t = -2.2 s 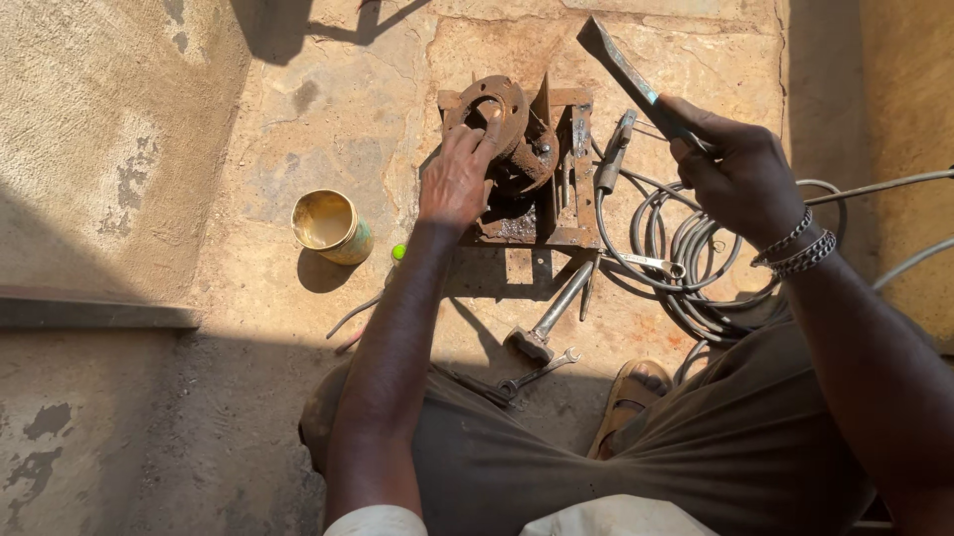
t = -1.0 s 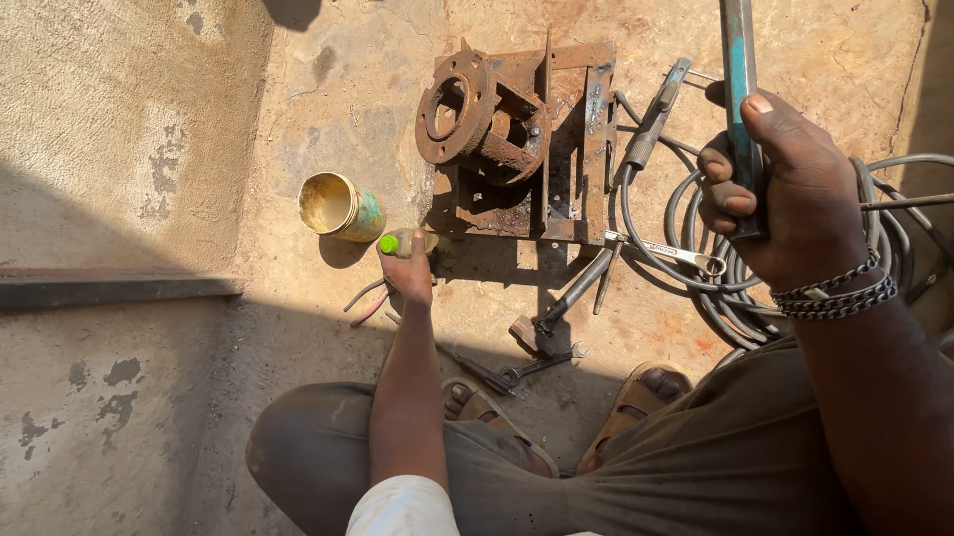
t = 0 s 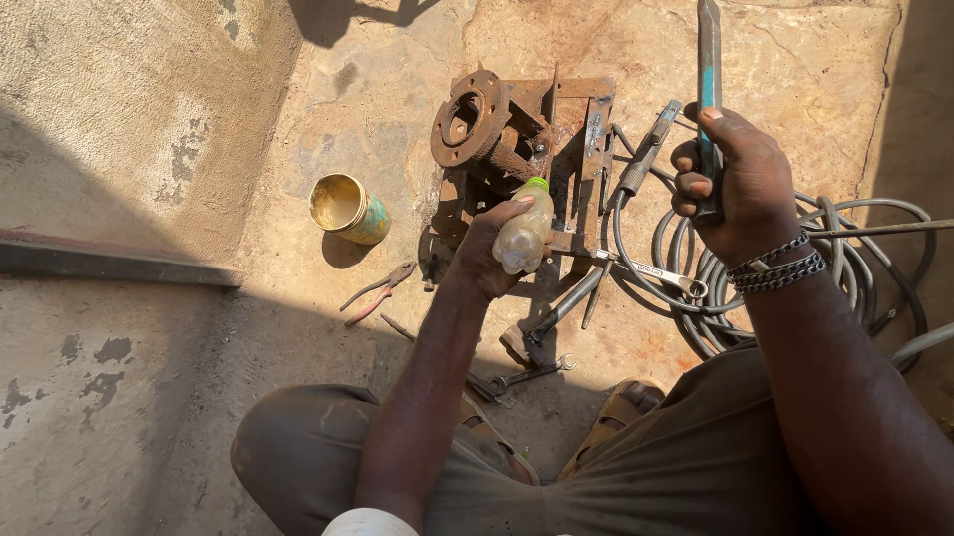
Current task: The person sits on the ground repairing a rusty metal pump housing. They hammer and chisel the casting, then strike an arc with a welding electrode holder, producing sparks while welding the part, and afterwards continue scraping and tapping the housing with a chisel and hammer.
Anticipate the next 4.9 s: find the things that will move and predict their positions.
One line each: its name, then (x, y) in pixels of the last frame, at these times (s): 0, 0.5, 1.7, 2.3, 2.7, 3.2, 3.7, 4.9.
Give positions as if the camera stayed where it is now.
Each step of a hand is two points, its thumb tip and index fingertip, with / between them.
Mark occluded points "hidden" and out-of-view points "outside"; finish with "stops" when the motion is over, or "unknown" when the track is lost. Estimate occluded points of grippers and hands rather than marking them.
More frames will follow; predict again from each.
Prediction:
steel chisel with teal paint: (710, 104) (684, 106) (651, 115) (591, 148) (659, 68) (662, 104) (589, 165) (612, 132)
plastic bottle with green cap: (523, 228) (521, 227) (399, 248) stops
left hand: (524, 199)/(542, 200) (520, 195)/(540, 198) (407, 243)/(358, 225) (510, 148)/(488, 98) (523, 158)/(502, 104) (517, 154)/(508, 102) (515, 149)/(504, 99) (486, 151)/(503, 89)
right hand: (714, 115)/(694, 117) (688, 114)/(670, 118) (651, 124)/(640, 122) (612, 190)/(609, 140) (648, 141)/(657, 86) (630, 163)/(625, 112) (632, 202)/(613, 161) (650, 184)/(634, 141)

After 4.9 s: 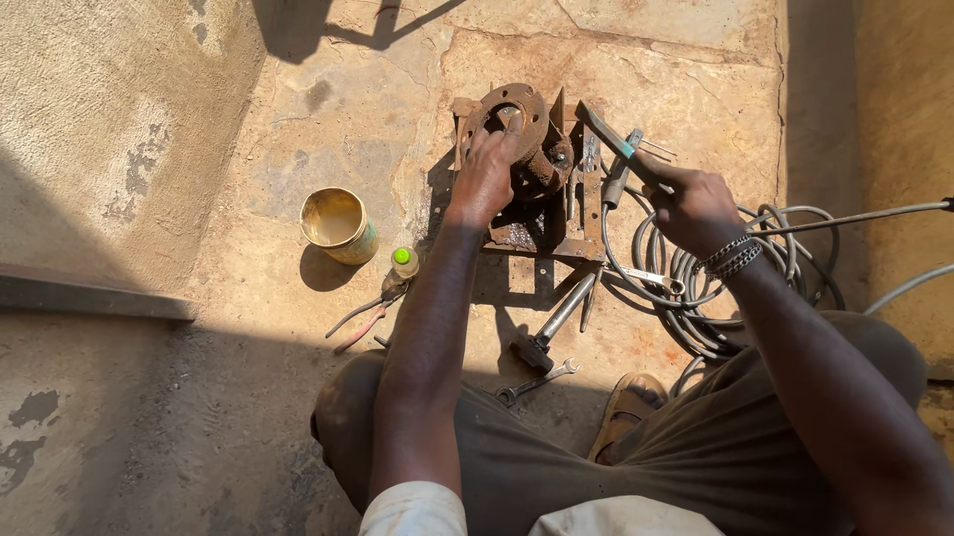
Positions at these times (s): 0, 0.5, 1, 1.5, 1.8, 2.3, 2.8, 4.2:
steel chisel with teal paint: (623, 147) (676, 99) (692, 93) (613, 161) (692, 106) (609, 177) (594, 177) (631, 119)
right hand: (658, 192)/(643, 155) (674, 173)/(685, 128) (666, 167)/(684, 121) (654, 194)/(669, 159) (677, 172)/(692, 128) (631, 213)/(629, 196) (620, 199)/(616, 194) (656, 175)/(649, 143)

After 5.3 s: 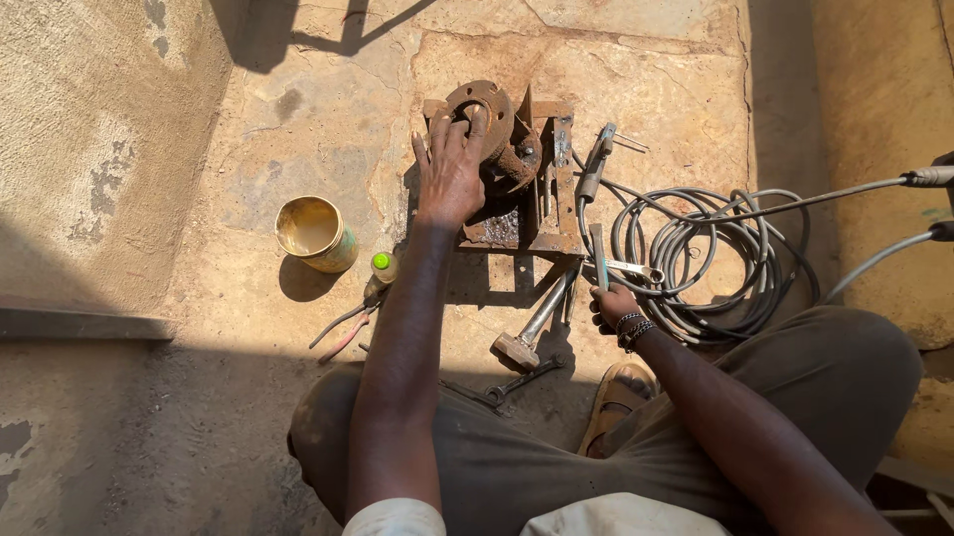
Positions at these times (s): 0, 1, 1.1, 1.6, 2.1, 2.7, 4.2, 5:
steel chisel with teal paint: (601, 268) (562, 304) stops
welding electrode holder: (595, 162) (610, 151) (616, 150) outside (605, 114) (588, 127) stops
left hand: (465, 176)/(476, 106) (386, 289)/(394, 255) (398, 293)/(406, 259) (449, 326)/(437, 266) (422, 342)/(402, 282) (428, 335)/(412, 276) (461, 336)/(450, 270) (455, 207)/(443, 152)
right hand: (585, 278)/(585, 289) (571, 168)/(580, 182) (583, 154)/(576, 174) (673, 58)/(681, 51) (618, 147)/(620, 140) (593, 157)/(601, 153) (589, 166)/(595, 162) (591, 167)/(598, 161)

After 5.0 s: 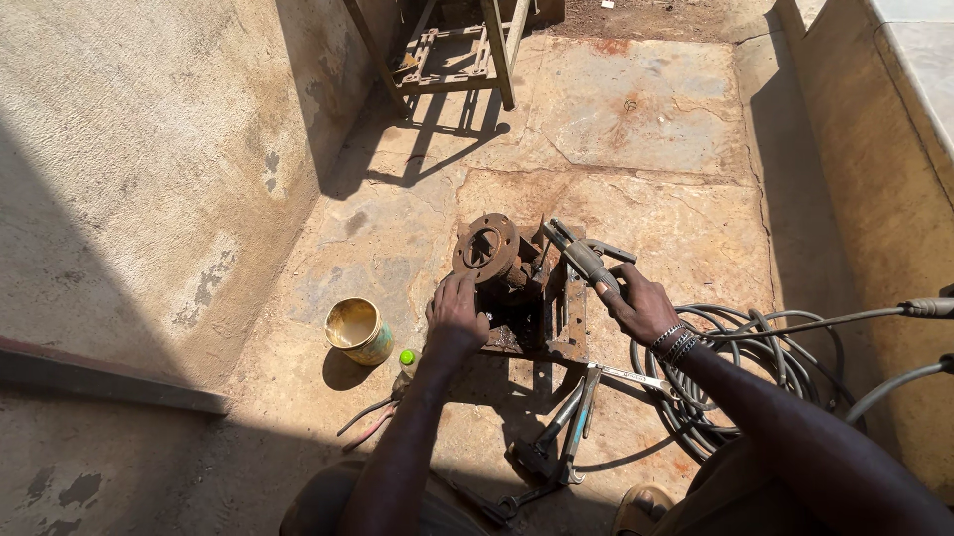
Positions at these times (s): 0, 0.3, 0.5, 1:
left hand: (477, 316)/(469, 269) (482, 311)/(460, 259) (484, 307)/(455, 251) (483, 311)/(457, 259)

